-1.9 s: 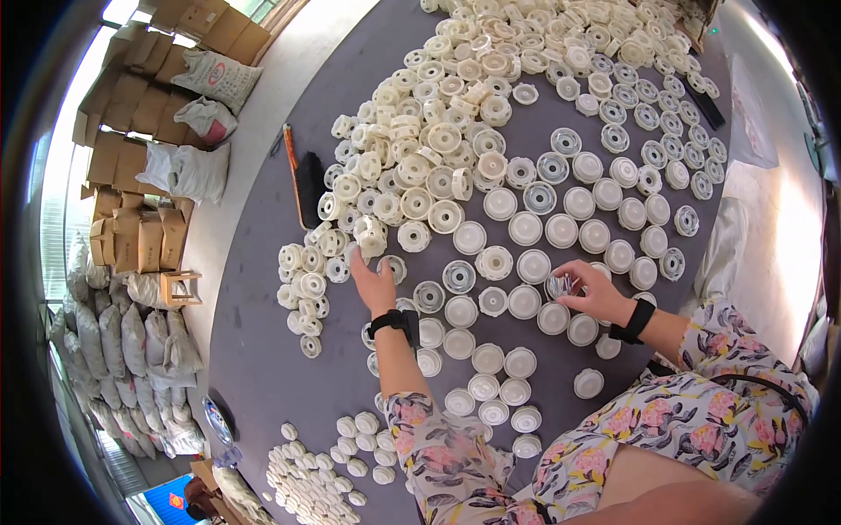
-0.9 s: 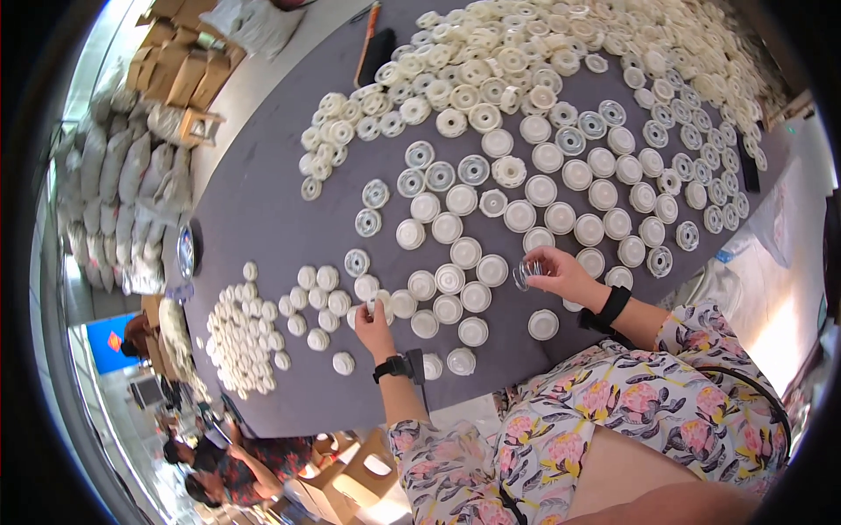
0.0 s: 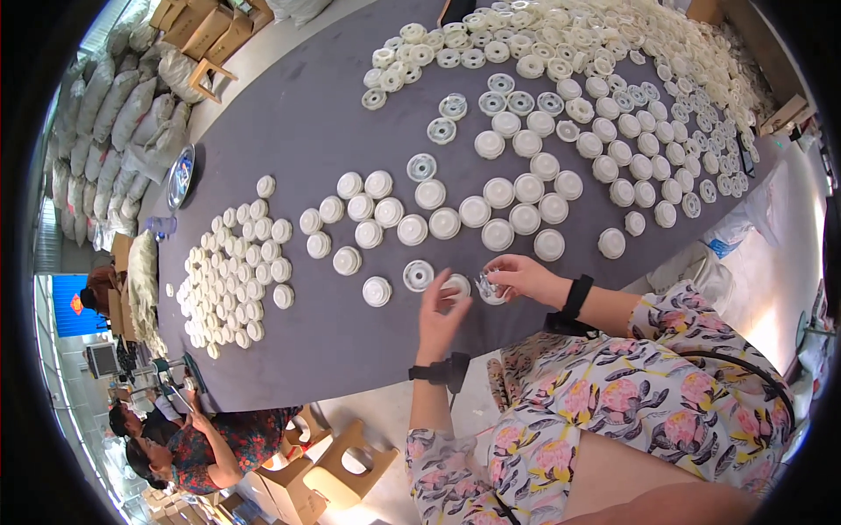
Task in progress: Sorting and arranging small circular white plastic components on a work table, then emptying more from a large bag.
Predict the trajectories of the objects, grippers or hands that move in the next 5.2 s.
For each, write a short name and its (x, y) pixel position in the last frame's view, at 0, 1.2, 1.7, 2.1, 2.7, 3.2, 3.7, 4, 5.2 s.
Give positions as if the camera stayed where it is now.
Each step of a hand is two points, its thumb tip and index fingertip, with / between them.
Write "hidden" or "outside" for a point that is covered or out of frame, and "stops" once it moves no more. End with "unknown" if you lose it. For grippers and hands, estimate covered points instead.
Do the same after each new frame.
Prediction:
bunch of metal springs: (491, 280) (482, 268) (440, 282) (475, 244) hidden hidden hidden hidden hidden
white plastic round housing: (373, 98) (373, 98) (373, 98) (373, 98) (372, 108) (401, 142) (423, 146) stops
white plastic cap: (568, 131) (568, 131) (568, 131) (568, 131) (568, 131) (567, 132) (511, 175) (458, 276) hidden
left hand: (459, 295)/(443, 277) (417, 285)/(405, 276) (443, 289)/(444, 267) (466, 248)/(471, 237) (368, 114)/(352, 109) (405, 157)/(392, 132) (468, 210)/(465, 178) (461, 290)/(454, 268) (426, 288)/(421, 273)
right hand: (489, 275)/(486, 272) (482, 285)/(480, 260) (441, 269)/(445, 270) (483, 226)/(471, 237) (573, 189)/(565, 194) (565, 161)/(569, 150) (519, 195)/(519, 196) (464, 286)/(463, 286) (482, 306)/(469, 271)

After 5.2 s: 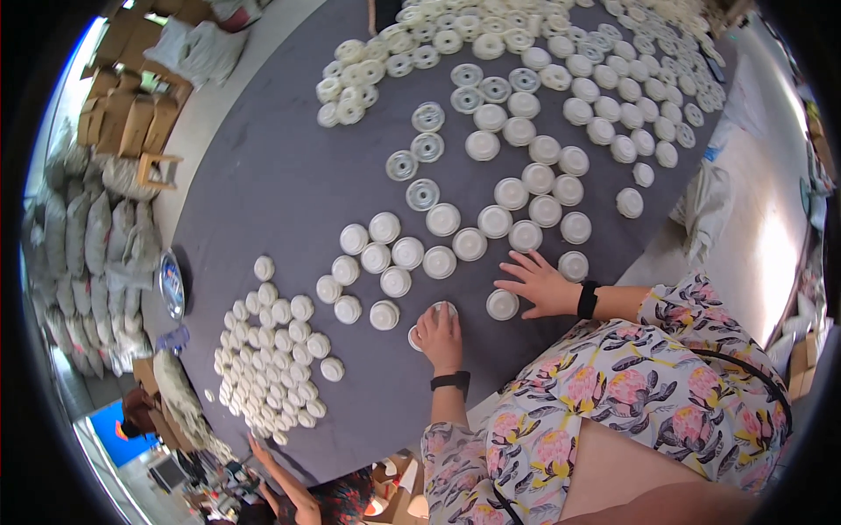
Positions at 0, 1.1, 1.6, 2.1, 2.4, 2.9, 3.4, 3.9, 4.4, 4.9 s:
left hand: (456, 317)/(445, 303) (413, 353)/(368, 374) unknown
right hand: (525, 316)/(500, 284) (433, 319)/(387, 285) (352, 350)/(314, 318) (314, 367)/(279, 338) (388, 329)/(351, 291) (592, 237)/(610, 195) (611, 200)/(632, 178) (554, 220)/(570, 179) (485, 280)/(476, 235) (522, 308)/(488, 269)

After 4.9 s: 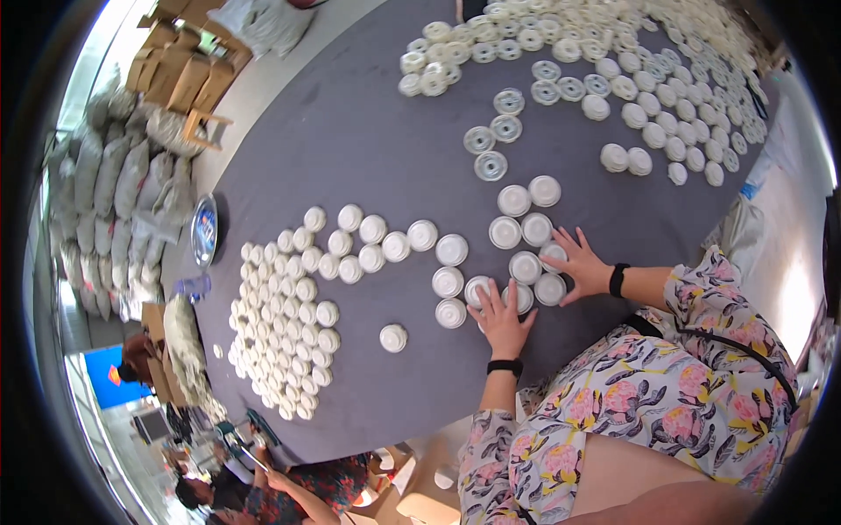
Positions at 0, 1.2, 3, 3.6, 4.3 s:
white capped round component: (544, 192) (515, 211) hidden hidden hidden
right hand: (567, 306)/(541, 260) (508, 226)/(502, 189) (702, 145)/(713, 128) (667, 163)/(680, 139) (550, 231)/(551, 186)

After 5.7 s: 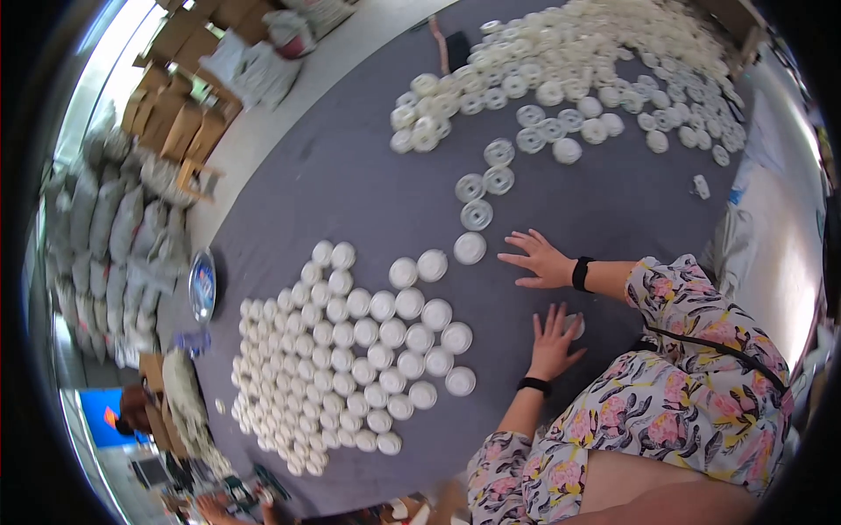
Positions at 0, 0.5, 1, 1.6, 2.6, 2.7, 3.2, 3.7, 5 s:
notched white plastic housing: (594, 130) (594, 130) (594, 113) (604, 216) (553, 196) stops
white plastic round housing: (702, 186) (702, 186) (702, 186) (702, 186) (702, 186) (702, 186) (702, 186) (708, 174) (626, 222)
white capped round component: (568, 151) (568, 151) (568, 151) (592, 207) (590, 212) (587, 210) (491, 284) hidden hidden
white capped round component: (657, 140) (657, 140) (657, 140) (657, 140) (634, 204) (629, 205) hidden hidden hidden
white capped round component: (573, 325) (580, 244) (580, 170) hidden (612, 231) (608, 230) (523, 302) hidden hidden
left hand: (582, 345)/(579, 311) (552, 262)/(540, 230) (581, 186)/(574, 161) (607, 232)/(597, 198) (613, 248)/(607, 198) (615, 247)/(609, 197) (530, 313)/(513, 269) (572, 268)/(558, 226) (547, 219)/(525, 196)
right hand: (525, 279)/(506, 250) (581, 173)/(577, 143) (592, 129)/(587, 106) (608, 208)/(601, 189) (618, 242)/(616, 200) (616, 243)/(612, 198) (537, 309)/(526, 267) (679, 193)/(691, 170) (629, 221)/(630, 187)

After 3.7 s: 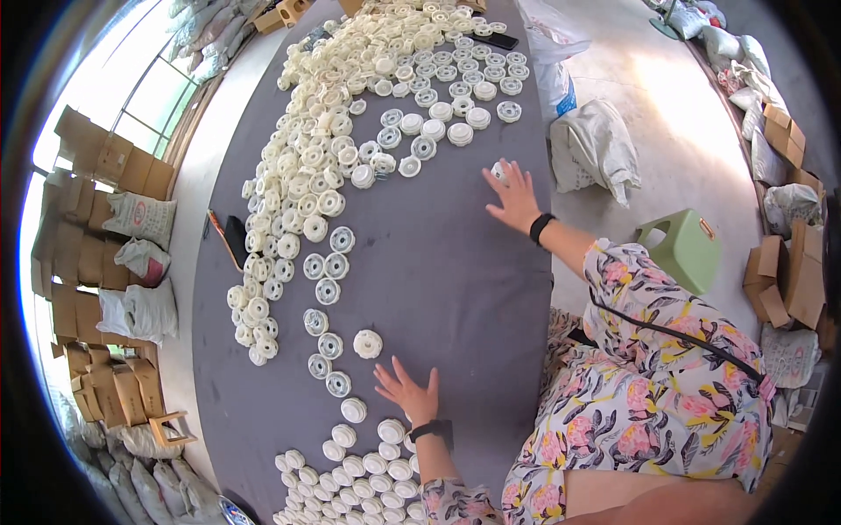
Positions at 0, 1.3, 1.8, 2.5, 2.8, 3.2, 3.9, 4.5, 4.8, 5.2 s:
white housing with spring: (315, 322) (315, 322) (303, 334) (347, 343) (347, 343) hidden hidden hidden hidden hidden
notched white plastic housing: (368, 344) (361, 348) (390, 288) stops
white plastic round housing: (501, 172) (434, 322) (434, 322) (434, 322) (434, 322) (434, 322) hidden hidden (417, 213) (389, 249)
white capped round component: (460, 134) (460, 134) (460, 134) (460, 134) (460, 134) (460, 134) (477, 151) (487, 175) (495, 213) (476, 281)
white capped round component: (478, 118) (478, 118) (478, 118) (478, 118) (478, 118) (478, 118) (490, 132) (497, 152) (502, 190) (480, 256)
white capped round component: (485, 91) (485, 91) (485, 91) (485, 91) (485, 91) (485, 91) (498, 103) (495, 130) (496, 164) (459, 232)
white capped round component: (440, 112) (440, 112) (440, 112) (440, 112) (440, 112) (440, 112) (460, 130) (469, 156) (474, 194) (452, 260)
white capped round component: (411, 123) (411, 123) (411, 123) (411, 123) (411, 123) (411, 123) (432, 125) (441, 145) (444, 183) (420, 254)
left hand: (429, 376)/(388, 361) (381, 353)/(351, 349) (318, 334)/(282, 332) (330, 369)/(305, 366) (337, 295)/(308, 283) (413, 171)/(388, 147) (471, 177)/(456, 143) (476, 212)/(457, 160) (486, 243)/(463, 192) (468, 305)/(438, 255)
right hand: (488, 213)/(483, 180) (453, 292)/(434, 255) unknown

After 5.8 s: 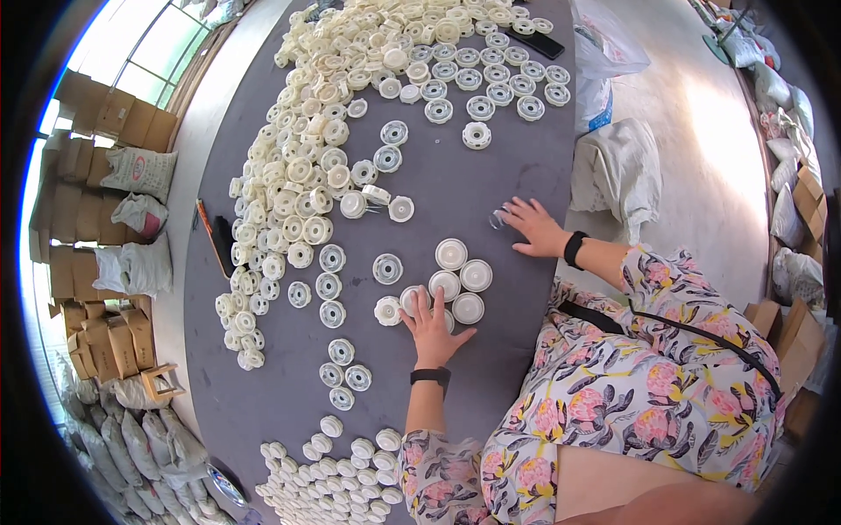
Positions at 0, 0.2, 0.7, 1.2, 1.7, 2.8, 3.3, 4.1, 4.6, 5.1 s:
metal coil spring: (498, 219) (480, 231) (492, 234) (503, 244) hidden hidden hidden hidden hidden hidden
white plastic round housing: (522, 238) (524, 238) (531, 238) (508, 238) (488, 241) stops
notched white plastic housing: (477, 135) (477, 135) (477, 135) (477, 135) (477, 135) (485, 172) (494, 235) stops
white housing with spring: (530, 108) (530, 108) (530, 108) (530, 108) (531, 109) (520, 165) (525, 192) stops
left hand: (472, 332)/(438, 287) (477, 307)/(447, 275) (499, 242)/(487, 222) (516, 254)/(500, 233) (488, 253)/(467, 225) (450, 138)/(444, 100) (437, 155)/(431, 117) (401, 128)/(390, 103) (417, 169)/(400, 142) (387, 243)/(363, 241)
right hand: (516, 248)/(499, 214) (501, 247)/(480, 223) (528, 243)/(509, 218) (517, 258)/(494, 227) (535, 124)/(533, 99) (502, 140)/(485, 102) (494, 90)/(490, 66) (456, 128)/(442, 98) (484, 148)/(472, 121) (505, 153)/(497, 117)

